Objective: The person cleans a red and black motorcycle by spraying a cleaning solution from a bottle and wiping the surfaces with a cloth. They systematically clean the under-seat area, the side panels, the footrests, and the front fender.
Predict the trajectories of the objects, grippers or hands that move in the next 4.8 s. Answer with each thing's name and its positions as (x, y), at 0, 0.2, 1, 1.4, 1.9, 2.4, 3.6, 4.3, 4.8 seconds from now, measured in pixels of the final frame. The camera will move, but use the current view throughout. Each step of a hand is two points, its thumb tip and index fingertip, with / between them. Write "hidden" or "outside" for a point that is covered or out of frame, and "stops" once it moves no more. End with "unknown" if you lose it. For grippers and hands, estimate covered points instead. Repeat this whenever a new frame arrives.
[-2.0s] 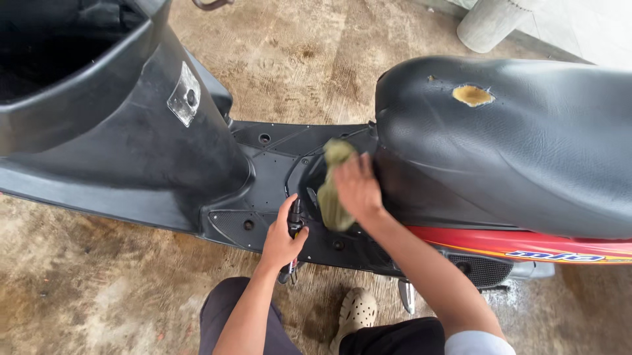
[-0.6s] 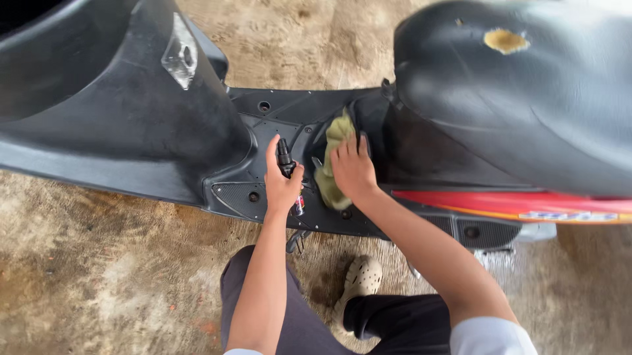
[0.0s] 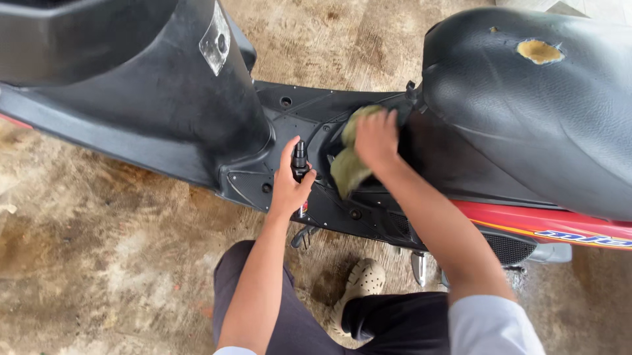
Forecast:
small black spray bottle: (300, 179) (298, 180) (296, 185) (289, 184) (271, 193) (280, 211) (284, 198) (296, 188) (317, 185)
olive green cloth: (355, 153) (355, 124) (334, 175) (318, 175) (312, 190) (323, 120) (307, 183) (320, 182) (382, 175)
left hand: (312, 173)/(298, 138) (311, 174)/(295, 140) (310, 178)/(293, 141) (302, 175)/(279, 139) (284, 184)/(260, 148) (294, 209)/(285, 172) (297, 189)/(279, 153) (310, 179)/(296, 144) (329, 180)/(318, 144)
right hand: (363, 133)/(368, 118) (353, 128)/(365, 108) (346, 165)/(345, 162) (320, 171)/(315, 163) (316, 185)/(316, 175) (326, 121)/(334, 113) (301, 185)/(302, 169) (328, 185)/(329, 173) (390, 199)/(390, 181)

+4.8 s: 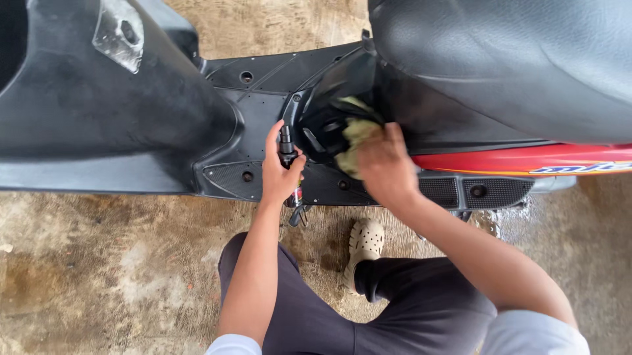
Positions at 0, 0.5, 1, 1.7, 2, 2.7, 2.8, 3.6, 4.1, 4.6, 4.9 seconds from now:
small black spray bottle: (290, 166) (379, 161) (366, 171) (369, 172) (367, 137) (335, 191) (331, 193) (309, 197) (320, 204) (325, 203) (324, 195)
olive green cloth: (357, 140) (401, 157) (505, 153) (416, 162) (476, 181) (397, 133) (450, 155) (505, 159) (423, 132) (381, 105) (456, 138)
left hand: (302, 157)/(282, 122) (390, 161)/(385, 133) (381, 164)/(360, 134) (383, 168)/(365, 139) (382, 129)/(346, 99) (341, 184)/(318, 153) (339, 186)/(315, 155) (316, 189)/(285, 157) (327, 196)/(301, 162) (333, 194)/(310, 159) (334, 190)/(308, 157)
right hand: (370, 164)/(367, 145) (413, 187)/(403, 167) (473, 153)/(515, 149) (397, 170)/(416, 152) (479, 176)/(505, 170) (394, 157)/(400, 139) (415, 165)/(433, 135) (520, 162)/(564, 153) (422, 141)/(427, 124) (382, 123)/(364, 99) (457, 148)/(455, 130)

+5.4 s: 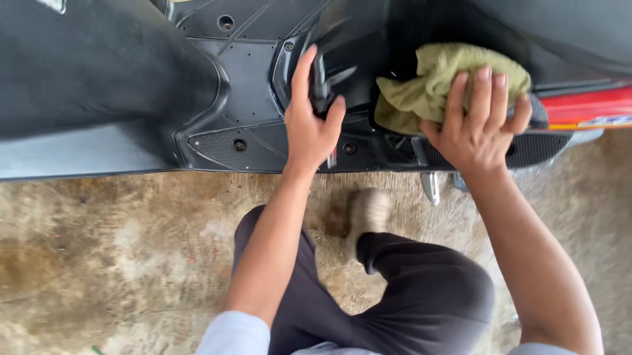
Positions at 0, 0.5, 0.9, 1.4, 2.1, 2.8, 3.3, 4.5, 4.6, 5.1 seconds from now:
small black spray bottle: (324, 106) (292, 97) (272, 106) (282, 104) (325, 56) (295, 51) (282, 56) (311, 54) (309, 54) (321, 55)
olive green cloth: (449, 87) (381, 63) outside outside (416, 50) outside (401, 32) outside (386, 26) (398, 91)
left hand: (338, 98)/(310, 52) (304, 81)/(264, 44) (284, 93)/(244, 53) (293, 88)/(253, 47) (350, 41)/outside (315, 31)/outside (303, 35)/outside (333, 36)/outside (330, 34)/outside (344, 39)/outside
right hand: (426, 119)/(467, 77) (366, 82)/(358, 45) outside outside (408, 80)/(391, 60) (401, 13)/outside (391, 46)/(384, 1) (365, 23)/outside (360, 50)/(348, 2) (416, 108)/(392, 85)

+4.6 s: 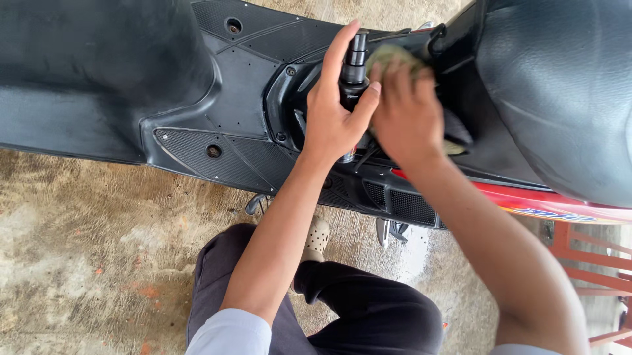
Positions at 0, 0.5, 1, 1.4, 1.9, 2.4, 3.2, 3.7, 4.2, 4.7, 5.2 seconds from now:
small black spray bottle: (352, 96) (363, 100) (455, 166) (449, 178) (514, 209) (516, 223) (523, 238) (527, 240) (491, 239) (473, 227) (489, 234)
olive green cloth: (407, 91) (401, 147) (488, 183) (460, 180) (484, 197) (520, 220) (509, 211) (483, 220) (546, 236) (551, 239) (519, 233)
left hand: (375, 85)/(350, 32) (386, 94)/(371, 34) (475, 174)/(474, 124) (469, 177)/(463, 130) (520, 209)/(546, 173) (521, 221)/(546, 190) (520, 236)/(564, 209) (521, 236)/(564, 218) (483, 238)/(537, 228) (462, 230)/(511, 215) (476, 233)/(535, 219)
right hand: (378, 102)/(382, 59) (412, 165)/(398, 140) (475, 187)/(507, 181) (459, 190)/(470, 179) (476, 204)/(494, 196) (505, 227)/(545, 227) (508, 216)/(537, 214) (475, 214)/(517, 212) (555, 239)/(571, 240) (559, 240)/(589, 242) (520, 226)/(546, 228)

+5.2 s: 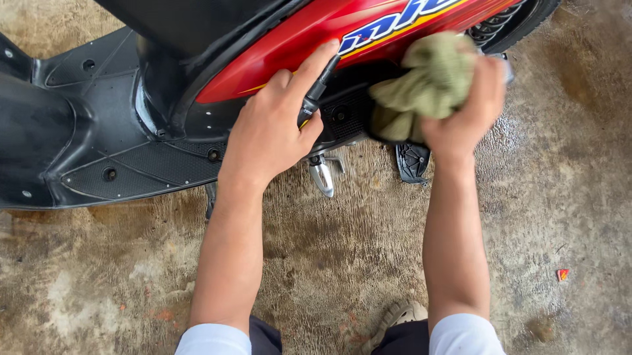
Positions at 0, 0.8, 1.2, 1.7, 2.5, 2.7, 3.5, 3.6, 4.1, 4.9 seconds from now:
small black spray bottle: (307, 106) (270, 103) (265, 98) (303, 98) (269, 98) (253, 104) (305, 188) (306, 183) (298, 183) (290, 191)
olive green cloth: (425, 84) (378, 108) (435, 93) (374, 113) (316, 138) (389, 103) (377, 199) (373, 204) (369, 208) (326, 176)
left hand: (315, 116)/(328, 43) (290, 105)/(278, 34) (282, 102)/(267, 31) (320, 106)/(317, 38) (289, 102)/(272, 40) (274, 111)/(256, 54) (311, 194)/(305, 166) (313, 189)/(304, 163) (307, 184)/(296, 163) (299, 193)/(289, 173)
right hand: (421, 74)/(456, 51) (378, 118)/(384, 94) (461, 89)/(472, 75) (343, 144)/(332, 119) (310, 167)/(303, 155) (396, 100)/(407, 81) (388, 194)/(383, 178) (380, 199)/(377, 182) (371, 207)/(370, 189) (331, 170)/(340, 153)

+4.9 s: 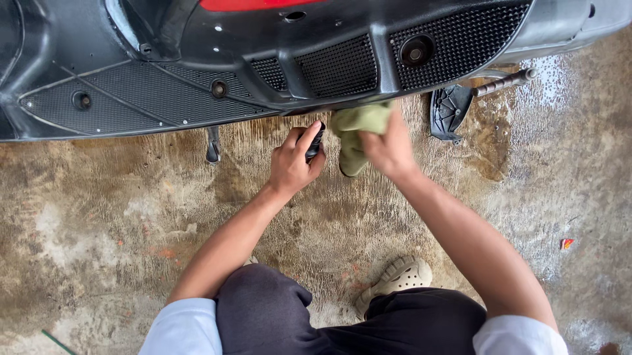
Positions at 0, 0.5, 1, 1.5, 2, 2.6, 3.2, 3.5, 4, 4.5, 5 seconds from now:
olive green cloth: (357, 131) (359, 135) (366, 139) (361, 142) (358, 141) (360, 138) (359, 149) (352, 148) (366, 145) (358, 146) (364, 137)
left hand: (321, 148)/(315, 125) (324, 148)/(316, 122) (321, 150)/(312, 123) (316, 150)/(306, 120) (323, 152)/(315, 121) (328, 153)/(318, 123) (326, 155)/(315, 125) (324, 155)/(314, 128) (326, 157)/(314, 129) (333, 158)/(324, 129) (318, 157)/(304, 130)
right hand: (366, 125)/(379, 103) (363, 106)/(363, 98) (371, 123)/(370, 112) (361, 119)/(372, 100) (350, 111)/(353, 102) (356, 106)/(364, 91) (361, 138)/(368, 116) (345, 143)/(364, 102) (372, 151)/(372, 109) (359, 140)/(365, 102) (349, 160)/(337, 143)

